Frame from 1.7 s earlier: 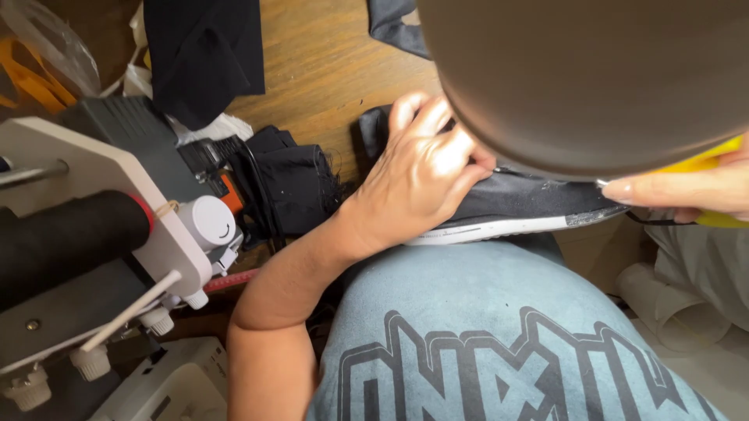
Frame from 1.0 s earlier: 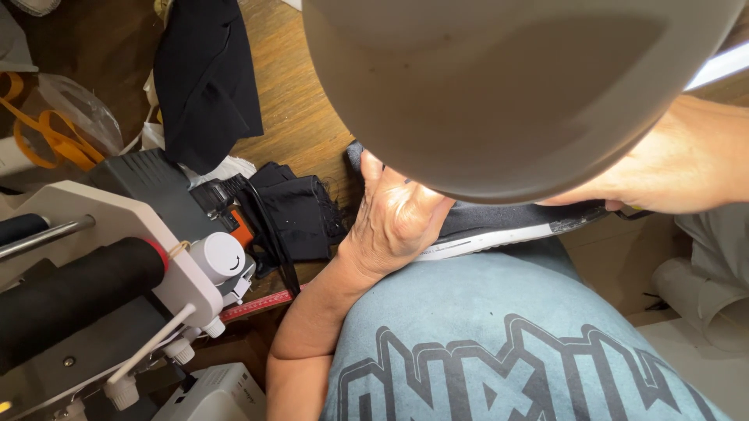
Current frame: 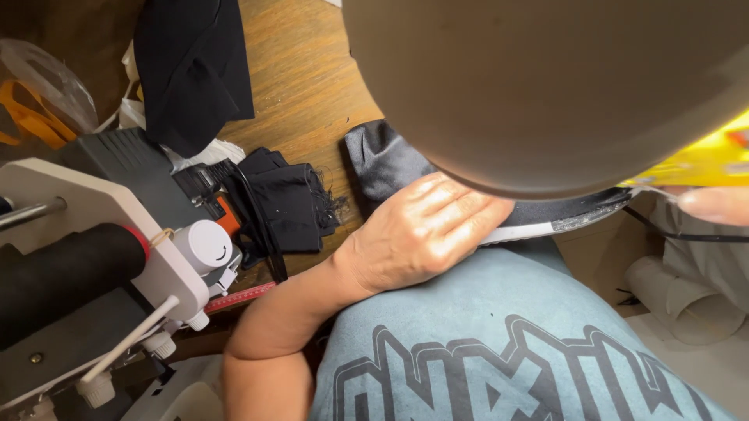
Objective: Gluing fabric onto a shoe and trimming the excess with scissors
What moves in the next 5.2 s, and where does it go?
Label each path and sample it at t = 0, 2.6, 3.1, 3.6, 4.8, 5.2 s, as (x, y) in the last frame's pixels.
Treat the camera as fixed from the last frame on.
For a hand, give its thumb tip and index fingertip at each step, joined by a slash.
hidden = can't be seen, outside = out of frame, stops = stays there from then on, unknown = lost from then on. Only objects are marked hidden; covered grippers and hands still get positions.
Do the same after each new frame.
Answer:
shoe covered in black satin fabric: (521, 214) (476, 196) (489, 197) (492, 200) (451, 189) (466, 167)
yellow hot glue gun: (708, 158) outside stops
left hand: (487, 206)/(507, 193) (359, 229)/(356, 234) (475, 281)/(446, 196) (267, 227)/(297, 233) (397, 236)/(306, 186) (404, 303)/(287, 199)

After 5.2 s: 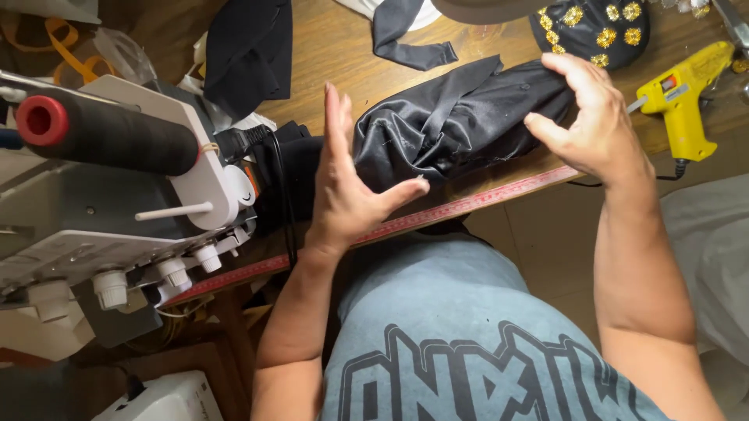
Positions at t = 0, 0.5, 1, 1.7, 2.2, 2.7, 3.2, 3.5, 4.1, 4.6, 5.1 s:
shoe covered in black satin fabric: (468, 119) (449, 122) (456, 136) (514, 130) (523, 102) (518, 114) (517, 115) (510, 117) (532, 107) (506, 109) (492, 93)
left hand: (422, 192)/(335, 96) (385, 108)/(363, 53) (425, 229)/(341, 186) (455, 227)/(427, 152) (475, 152)/(442, 90) (515, 88)/(499, 28) (559, 185)/(603, 177) (551, 187)/(574, 180) (517, 122)/(507, 73) (467, 115)/(475, 98) (458, 154)/(468, 141)
right hand: (537, 116)/(550, 59) (499, 235)/(503, 206) (528, 82)/(528, 34) (531, 49)/(567, 52) (578, 91)/(596, 77) (518, 124)/(531, 93) (641, 48)/(644, 44) (527, 70)/(568, 68) outside (537, 81)/(562, 36) (504, 167)/(488, 152)

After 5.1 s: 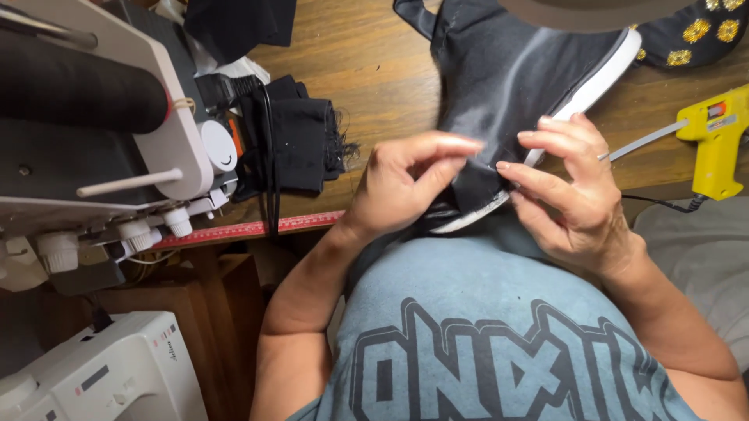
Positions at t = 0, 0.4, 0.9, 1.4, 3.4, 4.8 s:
shoe covered in black satin fabric: (521, 99) (511, 128) (496, 113) (496, 112) (502, 112) (504, 106)
metal scissors: hidden hidden hidden hidden (611, 280) (637, 181)
left hand: (467, 163)/(482, 151) (515, 120)/(551, 98) (381, 112)/(394, 108) (451, 247)/(459, 179) (448, 130)/(471, 130) outside
right hand: (514, 186)/(501, 167) (517, 183)/(523, 181) (493, 202)/(494, 199) (510, 213)/(516, 218) (596, 333)/(603, 268) (575, 166)/(624, 172)

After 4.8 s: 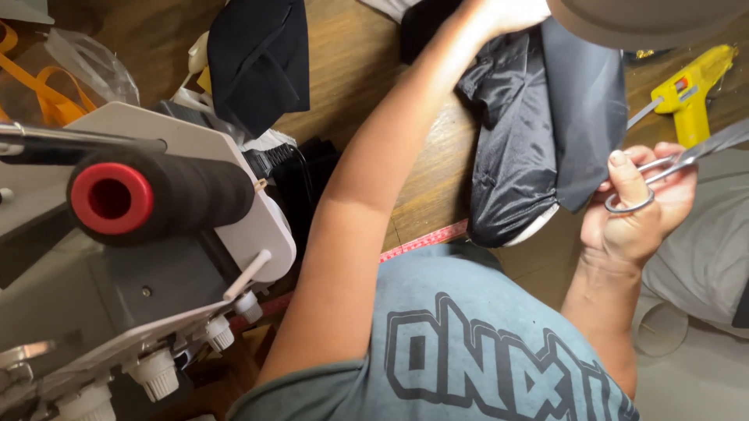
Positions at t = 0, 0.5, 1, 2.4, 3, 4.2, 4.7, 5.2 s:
shoe covered in black satin fabric: (538, 123) (541, 116) (536, 117) (557, 129) (561, 132) (555, 122) (557, 118) (555, 115)
metal scissors: (685, 158) (661, 165) (610, 175) (579, 285) (601, 303) (551, 249) (555, 223) (550, 226)
right hand: (614, 158)/(657, 154) (590, 175)/(634, 163) (535, 213)/(576, 191) (612, 337)/(542, 298) (666, 359)/(572, 334) (568, 295)/(526, 288) (584, 257)/(523, 260) (561, 260)/(522, 264)

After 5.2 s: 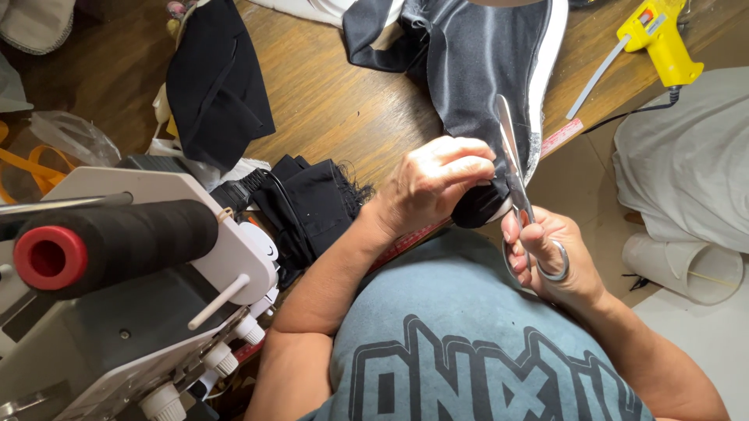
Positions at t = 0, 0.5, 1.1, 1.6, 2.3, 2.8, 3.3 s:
shoe covered in black satin fabric: (486, 88) (483, 97) (487, 101) (486, 108) (488, 93) (501, 100) hidden
metal scissors: (518, 196) (524, 187) (529, 194) (511, 194) (531, 186) (561, 180) (551, 172)
left hand: (484, 172)/(499, 166) (417, 92)/(462, 30) (432, 10)/(422, 5) (420, 105)/(441, 49) outside outside unknown
right hand: (532, 228)/(504, 239) (561, 218)/(525, 236) (601, 214)/(547, 242) (560, 211)/(506, 240) (601, 212)/(546, 245) (626, 201)/(585, 237) (627, 187)/(580, 226)

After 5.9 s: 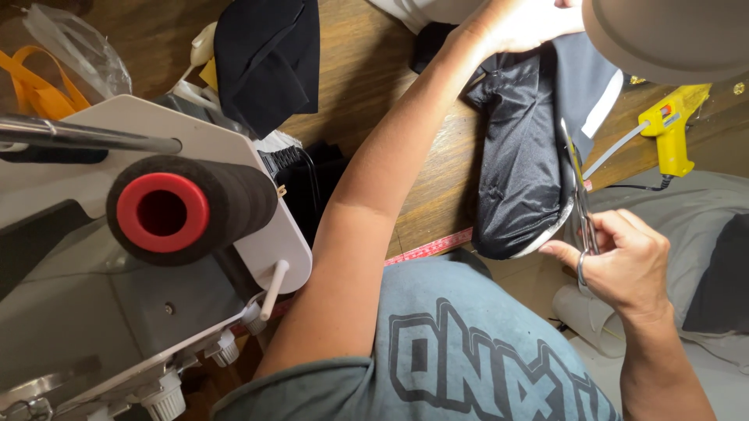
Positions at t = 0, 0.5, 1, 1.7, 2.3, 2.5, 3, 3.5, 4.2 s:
shoe covered in black satin fabric: hidden hidden hidden (533, 135) (536, 132) (532, 135) (536, 134) (548, 135) (550, 136)
metal scissors: (582, 205) (579, 188) (584, 176) (581, 166) (584, 154) (573, 146) (576, 146) (572, 128) (577, 121)
right hand: (543, 246)/(589, 237) (540, 246)/(588, 217) (541, 226)/(591, 229) (535, 202)/(594, 210) (540, 200)/(597, 208) (530, 202)/(600, 200) (542, 205)/(602, 196) (534, 191)/(594, 183) (533, 170)/(593, 165)

